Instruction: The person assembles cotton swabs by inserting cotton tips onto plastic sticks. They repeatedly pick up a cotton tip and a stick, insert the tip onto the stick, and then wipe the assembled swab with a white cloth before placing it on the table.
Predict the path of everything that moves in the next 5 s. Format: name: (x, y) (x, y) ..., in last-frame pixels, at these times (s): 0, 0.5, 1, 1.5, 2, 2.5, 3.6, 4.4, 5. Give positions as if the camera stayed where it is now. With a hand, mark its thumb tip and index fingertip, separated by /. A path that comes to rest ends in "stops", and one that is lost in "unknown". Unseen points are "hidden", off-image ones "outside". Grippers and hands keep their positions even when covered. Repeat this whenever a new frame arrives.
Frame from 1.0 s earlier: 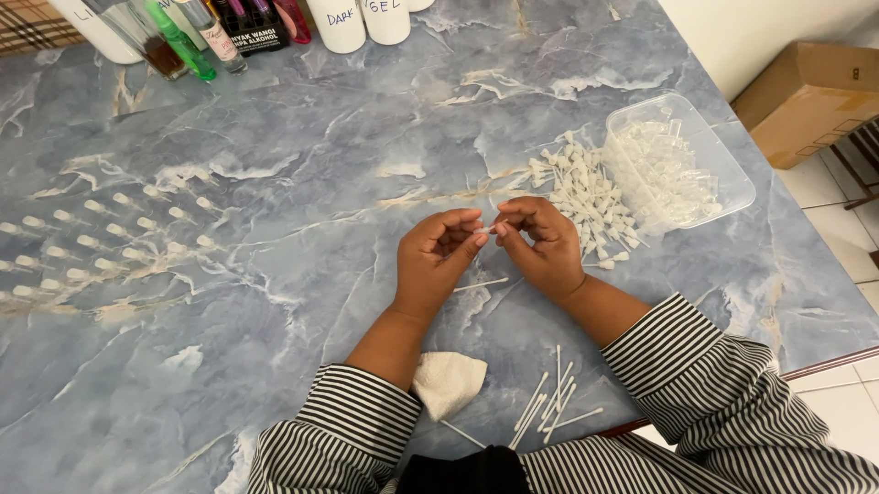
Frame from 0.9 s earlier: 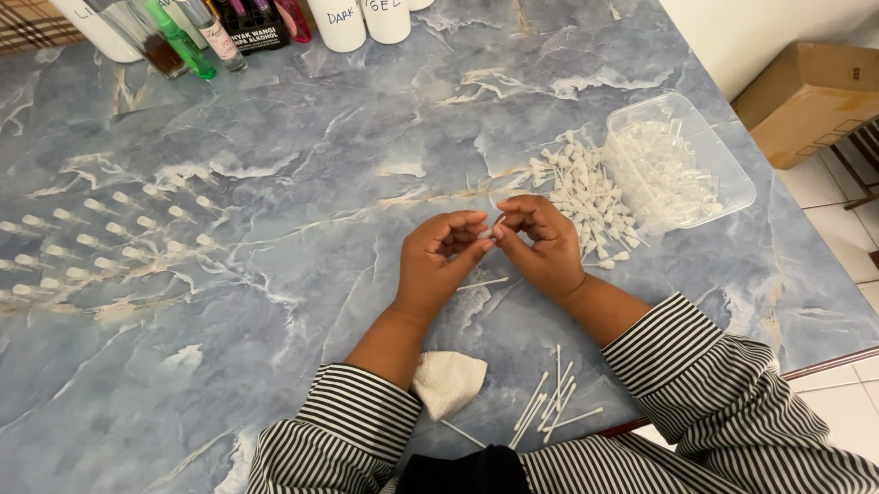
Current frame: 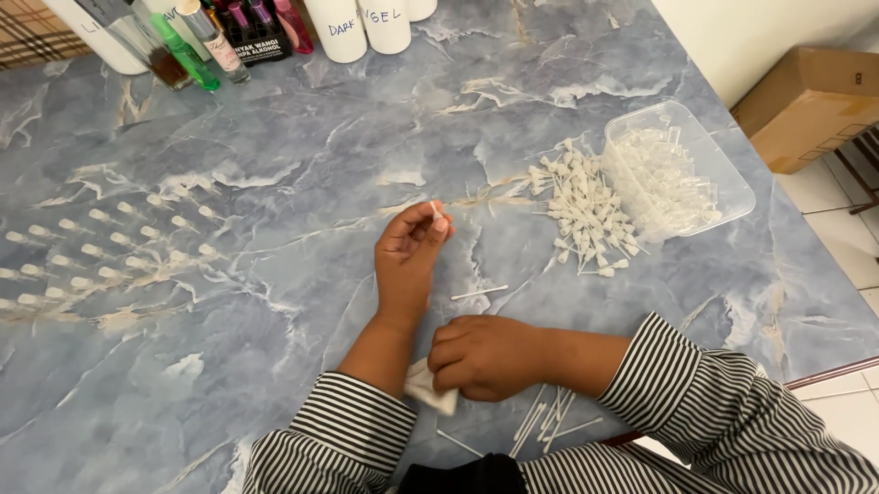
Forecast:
small white plastic tip with thin stem: (435, 211) (416, 209) (415, 212) (448, 231) (455, 234) (431, 224) (460, 230) (479, 251) (482, 253)
white cotton swab: (479, 292) (479, 292) (472, 271) (482, 245) (486, 245) (476, 263) (475, 279) hidden hidden
white cloth: (431, 387) (457, 367) (457, 367) (457, 367) (457, 367) (457, 367) (474, 382) (501, 263) (502, 262)
left hand: (443, 222)/(435, 209) (426, 213)/(419, 208) (424, 212)/(419, 210) (452, 230)/(447, 229) (463, 236)/(456, 235) (440, 226)/(434, 223) (461, 239)/(453, 221) (483, 258)/(467, 240) (488, 261)/(472, 242)
right hand: (446, 381)/(441, 387) (463, 302)/(467, 280) (469, 269)/(482, 269) (484, 246)/(484, 228) (489, 243)/(494, 214) (478, 261)/(474, 242) (464, 377)/(470, 371) (494, 253)/(493, 236) (492, 249)/(496, 237)

